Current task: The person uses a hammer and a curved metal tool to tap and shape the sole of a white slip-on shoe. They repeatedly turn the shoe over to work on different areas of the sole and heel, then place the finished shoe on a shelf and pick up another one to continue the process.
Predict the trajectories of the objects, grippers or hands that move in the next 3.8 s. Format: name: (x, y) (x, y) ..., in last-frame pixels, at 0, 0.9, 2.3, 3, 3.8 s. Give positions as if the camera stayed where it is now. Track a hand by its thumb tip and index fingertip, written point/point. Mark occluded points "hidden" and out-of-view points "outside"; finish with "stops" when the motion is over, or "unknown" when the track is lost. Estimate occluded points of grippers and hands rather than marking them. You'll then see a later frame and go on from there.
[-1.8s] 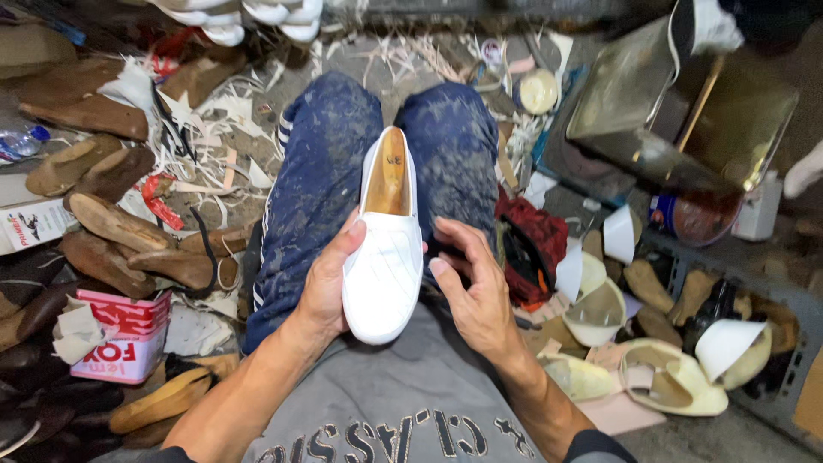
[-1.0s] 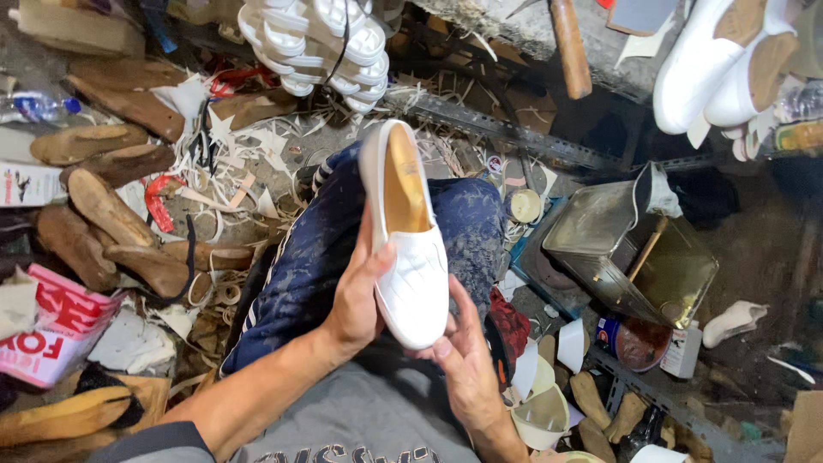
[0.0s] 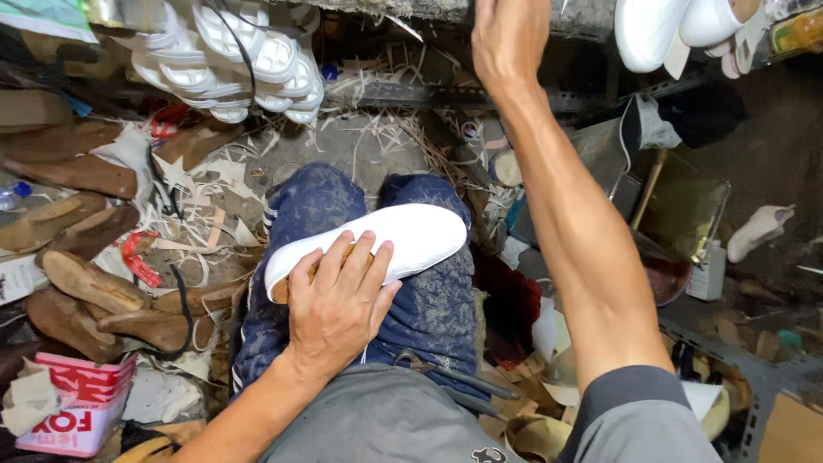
cobbler's hammer with wooden handle: (501, 84) (513, 229) (490, 272) (486, 280) (504, 319)
left hand: (397, 286)/(390, 249) (406, 294)/(398, 260) (408, 289)/(405, 259) (411, 288)/(408, 260) (409, 281)/(401, 253)
right hand: outside (486, 242)/(478, 294) (464, 279)/(475, 260) (460, 283)/(457, 268) (465, 305)/(463, 265)

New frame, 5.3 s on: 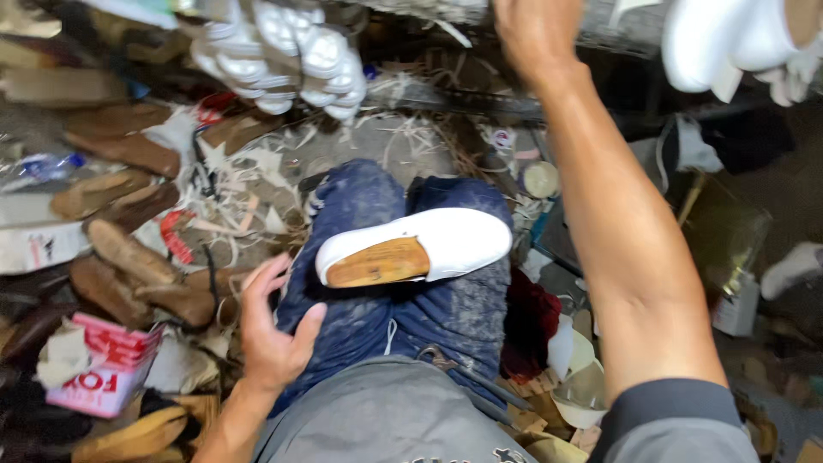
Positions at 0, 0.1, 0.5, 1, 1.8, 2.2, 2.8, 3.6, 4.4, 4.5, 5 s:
white slip-on shoe on a wooden last: (414, 248) (414, 248) (414, 248) (414, 248) (394, 217) (420, 297) (402, 319) (411, 295) (434, 288) (437, 285) (416, 254)
metal pincers with dark handles: (463, 374) (463, 374) (463, 374) (463, 374) (463, 374) (463, 372) (463, 370) (498, 383) (459, 403) (459, 401) (471, 381)
left hand: (320, 311)/(286, 266) (332, 307)/(299, 254) (351, 303)/(314, 236) (362, 341)/(346, 309) (402, 217)/(408, 167) (397, 245)/(457, 231) (361, 305)/(423, 277) (388, 285)/(417, 264) (432, 308)/(449, 249) (436, 300)/(451, 246) (393, 210)/(416, 224)

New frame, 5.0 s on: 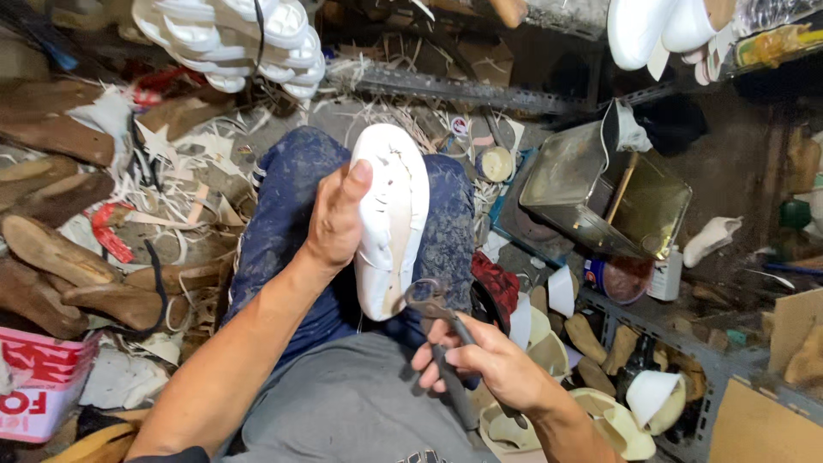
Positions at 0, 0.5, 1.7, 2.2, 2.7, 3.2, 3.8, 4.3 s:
white slip-on shoe on a wooden last: (390, 219) (414, 215) (405, 250) (411, 244) (452, 257) (388, 235) stops
metal pincers with dark handles: (450, 342) (444, 338) outside (491, 290) (497, 338) (438, 293) (444, 295) (426, 263)
left hand: (366, 171)/(388, 190) (412, 204)/(418, 177) (436, 205)/(415, 219) (400, 203)/(437, 212) (447, 258)/(463, 241) (369, 182)/(402, 198) (406, 207)/(401, 210) (403, 181)/(394, 195)
right hand: (449, 359)/(436, 349) (439, 338)/(426, 331) outside (495, 296)/(474, 291) (488, 343)/(475, 344) (439, 327)/(435, 326) (442, 326)/(439, 326) (428, 279)/(415, 275)

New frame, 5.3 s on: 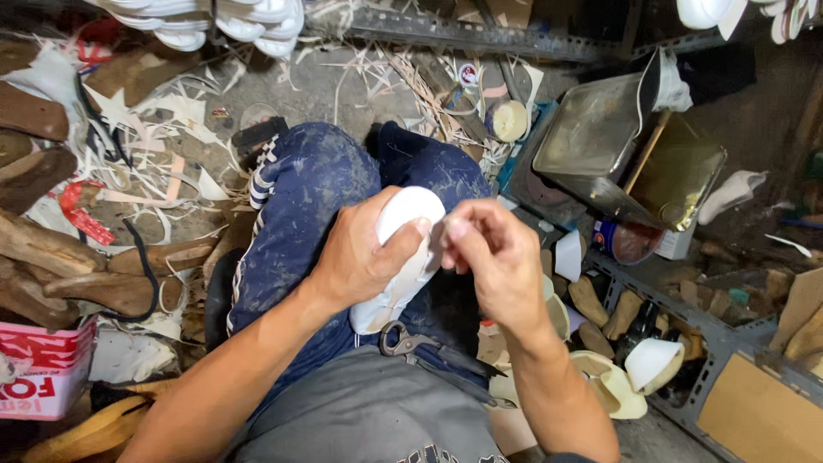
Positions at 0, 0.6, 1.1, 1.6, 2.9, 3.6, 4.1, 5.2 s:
white slip-on shoe on a wooden last: (401, 260) (409, 250) (398, 252) (397, 259) (407, 260) (426, 293) (432, 300) (436, 319)
cobbler's hammer with wooden handle: hidden hidden hidden hidden (543, 253) (629, 281) (588, 329) (589, 297)
left hand: (422, 229)/(418, 221) (431, 238)/(430, 216) (425, 228)/(422, 214) (420, 221)/(400, 234) (426, 228)/(420, 217) (469, 324)/(475, 275) (477, 324)/(480, 296) (469, 347)/(474, 308)
right hand: (454, 231)/(448, 237) (453, 222)/(453, 229) (439, 200)/(443, 209) unknown

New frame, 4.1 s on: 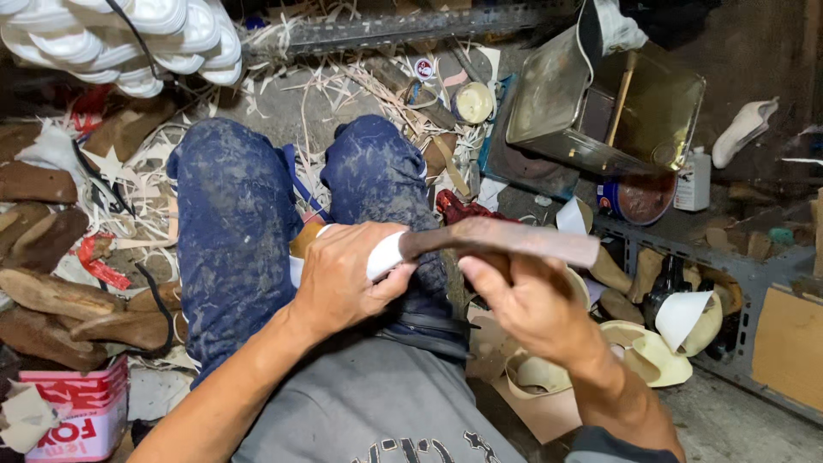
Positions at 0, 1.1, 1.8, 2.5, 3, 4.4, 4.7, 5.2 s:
white slip-on shoe on a wooden last: (360, 253) (354, 264) (338, 272) (332, 270) (335, 272) (296, 237) (311, 237) (309, 236)
cobbler's hammer with wooden handle: (499, 244) (499, 217) (520, 312) (505, 262) (501, 249) (509, 232) (508, 154) (472, 139)
left hand: (410, 270)/(407, 243) (391, 286)/(390, 248) (375, 301)/(376, 266) (366, 296)/(366, 266) (366, 297)/(366, 266) (332, 266)/(302, 231) (347, 271)/(323, 245) (346, 271)/(325, 244)
right hand: (472, 275)/(468, 232) (474, 233)/(480, 281) (457, 314)/(436, 286) (468, 287)/(460, 275) (476, 273)/(465, 304) (487, 248)/(481, 267) (471, 192)/(466, 216) (430, 176)/(406, 166)

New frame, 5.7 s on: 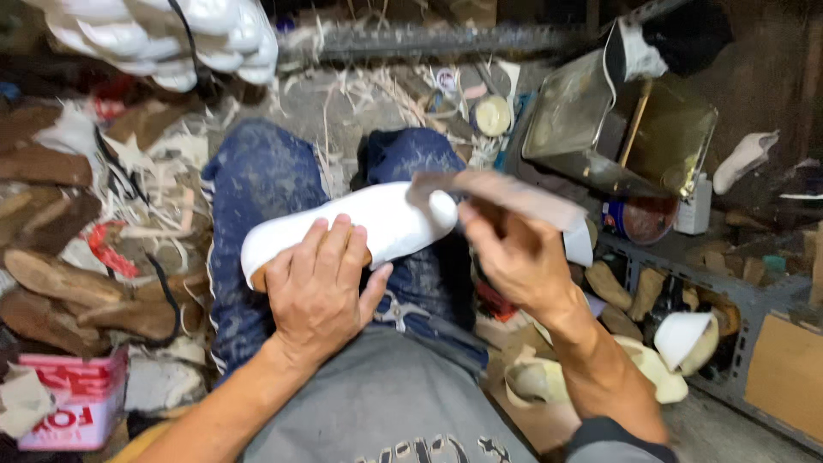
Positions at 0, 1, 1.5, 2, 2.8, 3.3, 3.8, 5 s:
cobbler's hammer with wooden handle: (498, 199) (480, 280) (458, 223) (460, 284) (511, 274) (517, 273) (512, 245) (513, 217)
left hand: (390, 272)/(362, 234) (371, 262)/(360, 224) (373, 265)/(363, 227) (370, 248)/(360, 212) (376, 238)/(364, 217) (385, 250)/(371, 220) (388, 258)/(375, 225) (389, 262)/(377, 229)
right hand: (463, 216)/(453, 193) (455, 285)/(458, 275) (435, 234)/(440, 226) (440, 283)/(444, 271) (476, 266)/(479, 255) (482, 255)/(481, 256) (469, 239)/(464, 223) (474, 227)/(471, 208)

